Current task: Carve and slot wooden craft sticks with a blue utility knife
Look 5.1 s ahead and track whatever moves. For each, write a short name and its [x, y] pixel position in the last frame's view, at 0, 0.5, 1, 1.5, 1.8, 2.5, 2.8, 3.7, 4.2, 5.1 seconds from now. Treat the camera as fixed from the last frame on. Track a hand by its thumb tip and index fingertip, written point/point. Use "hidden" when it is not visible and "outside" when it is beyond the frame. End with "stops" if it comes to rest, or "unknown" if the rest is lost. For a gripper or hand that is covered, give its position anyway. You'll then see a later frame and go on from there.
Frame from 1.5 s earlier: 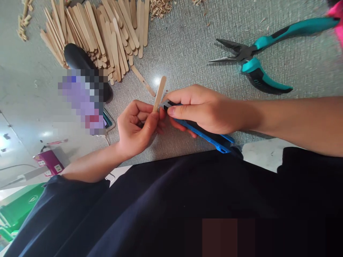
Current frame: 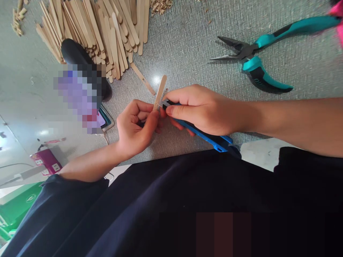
blue and black utility knife: [196, 130] [194, 121] [195, 128] [195, 129] [197, 135] [202, 132] [206, 127] [202, 126] [200, 126] [197, 134]
left hand: [162, 109]/[155, 116] [161, 110]/[155, 118] [162, 108]/[155, 115] [165, 109]/[155, 116] [166, 112]/[155, 119] [168, 114]/[156, 120] [169, 113]/[157, 120] [168, 109]/[157, 114] [165, 109]/[158, 115] [166, 112]/[157, 119]
right hand: [165, 112]/[177, 124] [165, 101]/[171, 112] [164, 111]/[176, 122] [166, 110]/[178, 120] [165, 113]/[178, 121] [161, 116]/[177, 125] [161, 119]/[176, 124] [166, 114]/[178, 124] [167, 111]/[180, 123] [166, 113]/[176, 121]

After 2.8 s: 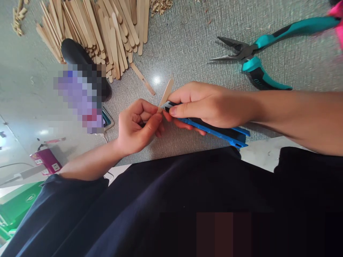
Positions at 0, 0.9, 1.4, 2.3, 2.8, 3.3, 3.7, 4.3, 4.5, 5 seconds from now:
wooden craft stick: [163, 101] [162, 97] [160, 97] [160, 101] [160, 100] [159, 97] [158, 97] [159, 94] [160, 95] [158, 93]
blue and black utility knife: [206, 127] [202, 126] [200, 126] [197, 135] [200, 134] [200, 129] [200, 127] [195, 127] stops
left hand: [168, 113]/[157, 120] [168, 109]/[157, 114] [165, 109]/[158, 115] [166, 112]/[157, 119] [168, 111]/[158, 120] [168, 110]/[154, 116] [170, 110]/[154, 115] [166, 107]/[154, 112] [168, 107]/[155, 112] [162, 108]/[152, 97]
right hand: [161, 119]/[176, 124] [165, 114]/[178, 124] [167, 111]/[180, 123] [166, 113]/[176, 121] [164, 115]/[176, 126] [157, 117]/[171, 124] [157, 116]/[170, 124] [160, 115]/[170, 123] [162, 114]/[173, 125] [165, 111]/[171, 123]

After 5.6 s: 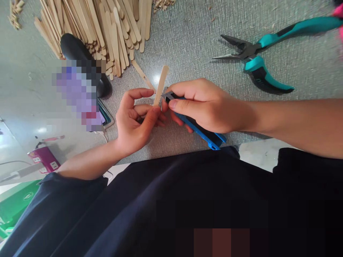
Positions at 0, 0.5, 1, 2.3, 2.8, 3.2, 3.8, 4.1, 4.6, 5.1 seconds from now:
left hand: [161, 107]/[151, 97] [165, 104]/[155, 107] [165, 109]/[155, 113] [168, 108]/[157, 117] [167, 108]/[156, 114] [166, 106]/[159, 114] [167, 105]/[159, 113] stops
right hand: [166, 105]/[175, 119] [166, 109]/[174, 120] [165, 111]/[174, 119] [163, 114]/[173, 122] [159, 114]/[171, 122] [161, 110]/[176, 121] [165, 109]/[179, 123] stops

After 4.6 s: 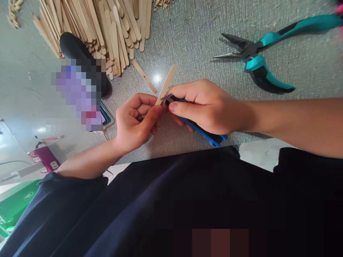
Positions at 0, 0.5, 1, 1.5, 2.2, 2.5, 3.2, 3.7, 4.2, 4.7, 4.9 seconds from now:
wooden craft stick: [165, 90] [165, 92] [164, 90] [164, 96] [165, 97] [166, 97] [166, 95] [166, 94] [164, 95] [162, 91] [162, 91]
blue and black utility knife: [194, 124] [196, 125] [195, 122] [197, 124] [202, 124] [206, 121] [206, 120] [209, 119] [204, 116] [200, 120] [199, 120]
left hand: [167, 104]/[160, 110] [167, 104]/[159, 110] [166, 104]/[160, 108] [166, 107]/[163, 109] [169, 107]/[162, 113] [169, 108]/[163, 114] [167, 109]/[165, 111] [167, 112]/[164, 105] [162, 113]/[152, 90] [165, 108]/[159, 107] [166, 108]/[158, 108]
right hand: [166, 107]/[176, 120] [166, 107]/[178, 120] [168, 105]/[178, 117] [169, 107]/[182, 116] [168, 111]/[185, 120] [169, 110]/[186, 120] [168, 109]/[185, 120] [166, 114]/[182, 122] [167, 100]/[172, 114] [169, 106]/[179, 120] [168, 105]/[178, 117]

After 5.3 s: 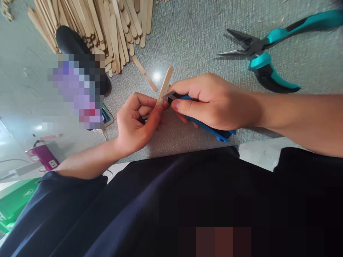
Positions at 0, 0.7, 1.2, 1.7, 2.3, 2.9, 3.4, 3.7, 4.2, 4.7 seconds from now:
wooden craft stick: [163, 91] [163, 99] [164, 100] [162, 95] [164, 95] [161, 95] [160, 96] [159, 94] [158, 92] [160, 95]
blue and black utility knife: [199, 121] [202, 132] [205, 136] [203, 127] [205, 125] [199, 129] [199, 130] [199, 128] [195, 126] [193, 127]
left hand: [168, 107]/[159, 108] [166, 111]/[159, 115] [163, 114]/[161, 117] [168, 108]/[161, 119] [168, 110]/[161, 121] [166, 108]/[161, 119] [165, 110]/[158, 119] [168, 108]/[155, 120] [168, 105]/[157, 117] [167, 107]/[160, 117]
right hand: [168, 105]/[177, 116] [168, 111]/[181, 119] [164, 116]/[182, 125] [168, 110]/[181, 123] [161, 111]/[170, 120] [167, 109]/[182, 124] [164, 109]/[179, 124] [161, 109]/[173, 119] [165, 107]/[178, 121] [165, 106]/[182, 116]

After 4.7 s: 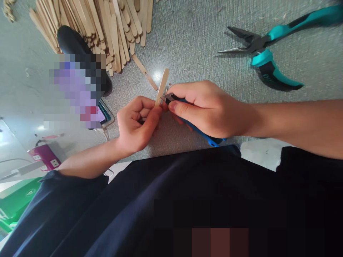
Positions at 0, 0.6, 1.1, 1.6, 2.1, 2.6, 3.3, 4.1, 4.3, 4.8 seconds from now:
blue and black utility knife: [193, 125] [196, 124] [200, 129] [202, 131] [209, 124] [205, 127] [204, 124] [199, 127] [200, 120] [200, 125]
right hand: [166, 105]/[183, 114] [166, 105]/[188, 111] [173, 107]/[189, 113] [170, 109]/[186, 115] [167, 110]/[183, 118] [170, 107]/[186, 120] [171, 107]/[185, 119] [167, 106]/[180, 120] [167, 101]/[174, 111] [169, 106]/[181, 117]

